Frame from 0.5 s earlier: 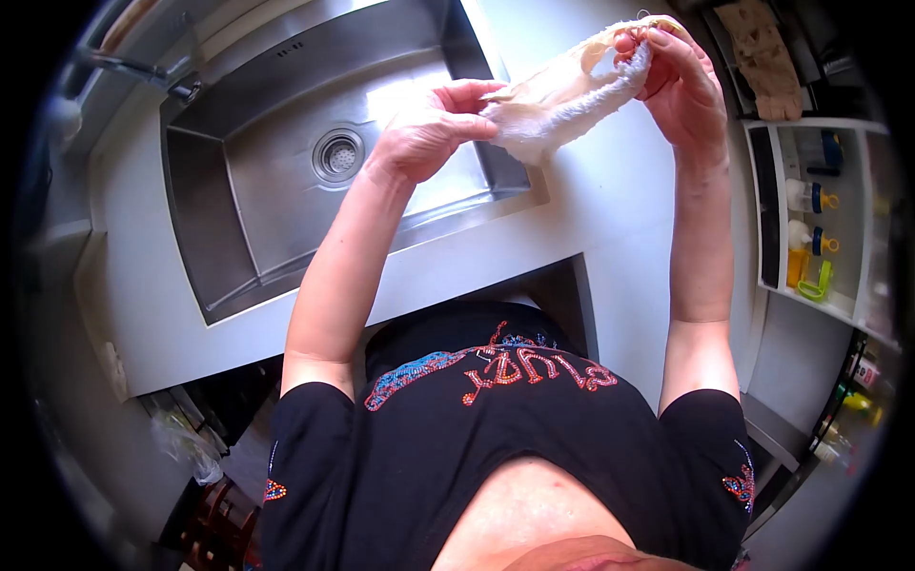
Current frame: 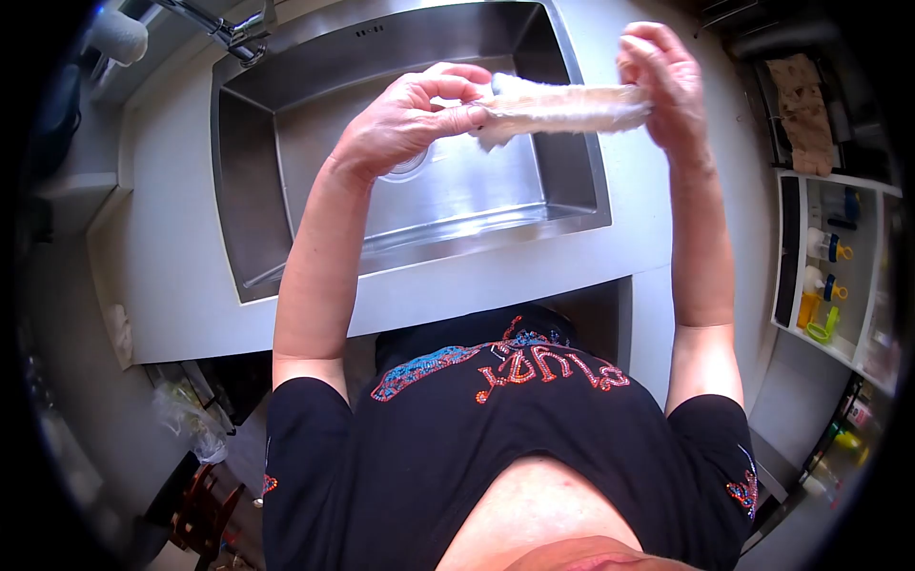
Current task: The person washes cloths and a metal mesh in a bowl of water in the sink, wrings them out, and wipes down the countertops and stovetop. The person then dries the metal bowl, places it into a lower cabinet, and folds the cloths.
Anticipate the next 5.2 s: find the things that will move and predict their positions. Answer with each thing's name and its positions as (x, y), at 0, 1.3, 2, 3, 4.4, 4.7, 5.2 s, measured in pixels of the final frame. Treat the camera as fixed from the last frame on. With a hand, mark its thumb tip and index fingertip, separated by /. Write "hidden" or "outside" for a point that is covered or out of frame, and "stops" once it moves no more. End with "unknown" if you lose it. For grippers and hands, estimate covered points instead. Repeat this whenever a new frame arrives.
white cloth: (560, 110) (471, 189) (481, 257) (425, 342) (555, 366) (746, 246) (740, 174)
left hand: (490, 111)/(490, 103) (444, 164)/(441, 148) (336, 295)/(334, 283) (226, 456)/(224, 450) (479, 410)/(487, 399) (715, 247)/(717, 231) (721, 145)/(724, 139)
right hand: (640, 53)/(621, 38) (489, 156)/(463, 154) (485, 222)/(457, 206) (424, 326)/(388, 292) (606, 341)/(594, 317) (773, 251)/(759, 233) (766, 190)/(759, 183)

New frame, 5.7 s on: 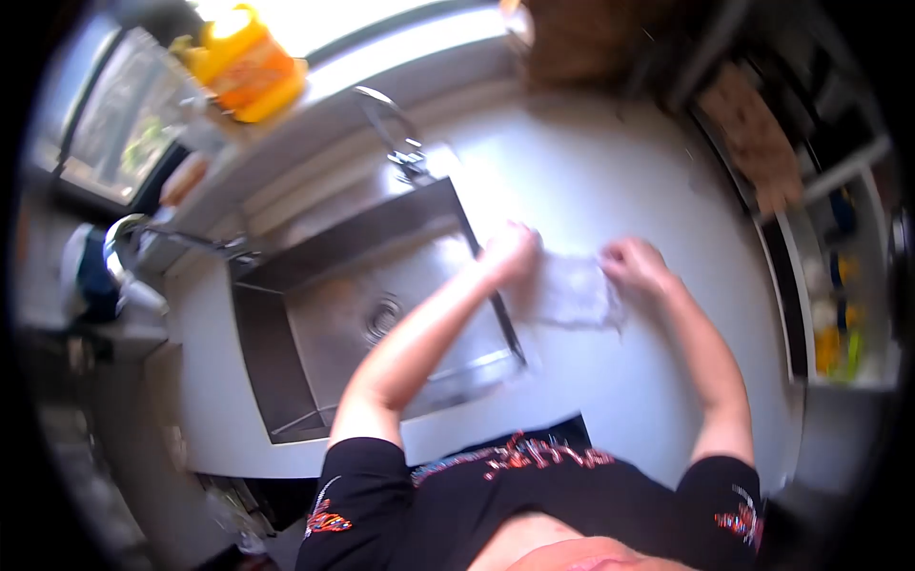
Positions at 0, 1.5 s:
white cloth: (572, 288) (246, 29)
left hand: (521, 255)/(526, 245) (274, 217)/(283, 207)
right hand: (604, 263)/(605, 256) (222, 15)/outside

